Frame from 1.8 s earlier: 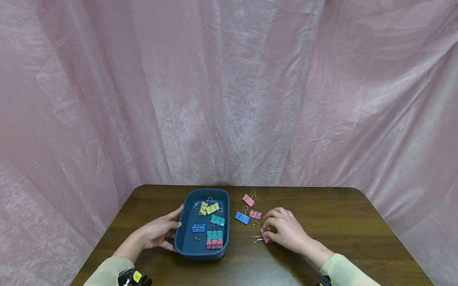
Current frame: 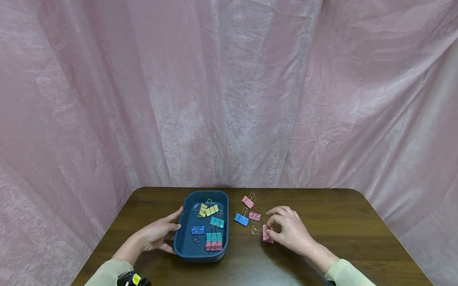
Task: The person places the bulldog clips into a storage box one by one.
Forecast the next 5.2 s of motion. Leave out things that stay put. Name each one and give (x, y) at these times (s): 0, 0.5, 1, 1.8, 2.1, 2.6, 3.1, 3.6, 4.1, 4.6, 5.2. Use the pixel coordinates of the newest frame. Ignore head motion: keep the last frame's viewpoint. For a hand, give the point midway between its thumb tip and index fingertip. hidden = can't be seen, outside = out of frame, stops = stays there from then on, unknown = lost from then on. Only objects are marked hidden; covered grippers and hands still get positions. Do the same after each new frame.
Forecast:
pink bulldog clip: (267, 234) (266, 228) (265, 222) (257, 214) (254, 211) (249, 208) (244, 206) (240, 204) (234, 204) (226, 207) (218, 210)
right hand: (265, 230) (265, 224) (264, 219) (256, 211) (253, 209) (249, 206) (244, 203) (239, 201) (233, 201) (225, 202) (216, 206)

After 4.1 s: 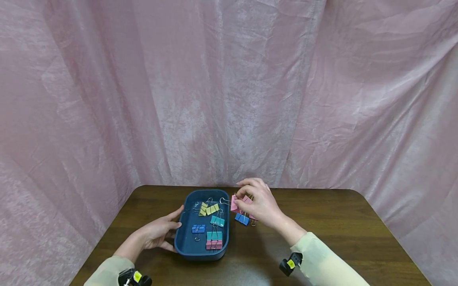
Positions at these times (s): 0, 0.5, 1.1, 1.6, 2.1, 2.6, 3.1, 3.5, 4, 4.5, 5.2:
pink bulldog clip: (235, 203) (227, 205) (219, 209) (213, 212) (208, 217) (205, 222) (203, 228) (202, 234) (201, 240) (201, 246) (201, 246)
right hand: (234, 200) (226, 201) (217, 205) (211, 207) (206, 212) (203, 215) (199, 223) (198, 228) (196, 233) (195, 232) (194, 230)

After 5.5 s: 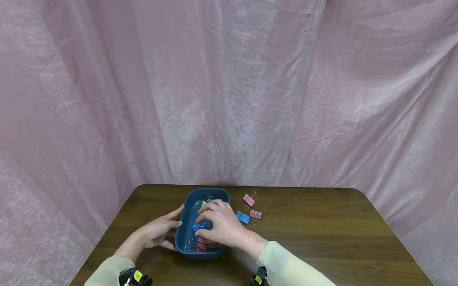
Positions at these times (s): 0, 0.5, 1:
right hand: (194, 227) (198, 222) (208, 216)

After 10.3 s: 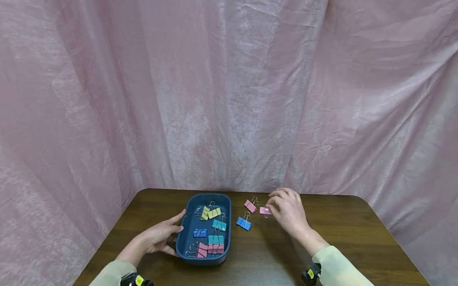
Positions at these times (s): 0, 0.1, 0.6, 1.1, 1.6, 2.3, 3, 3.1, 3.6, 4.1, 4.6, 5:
pink bulldog clip: (266, 211) (266, 210) (265, 207) (262, 207) (262, 204) (259, 199) (257, 196) (256, 195) (252, 193) (244, 195) (239, 195) (236, 196)
right hand: (266, 204) (266, 204) (265, 201) (263, 200) (262, 198) (260, 193) (258, 190) (258, 190) (252, 187) (246, 188) (240, 189) (236, 190)

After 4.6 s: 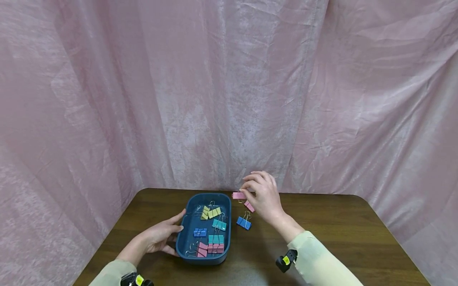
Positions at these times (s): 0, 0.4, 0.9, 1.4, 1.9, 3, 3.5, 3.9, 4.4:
pink bulldog clip: (239, 195) (236, 196) (230, 198) (225, 198) (222, 199) (215, 200) (212, 203) (209, 205) (209, 212)
right hand: (239, 189) (236, 190) (230, 191) (225, 192) (222, 192) (214, 193) (211, 196) (208, 198) (207, 205)

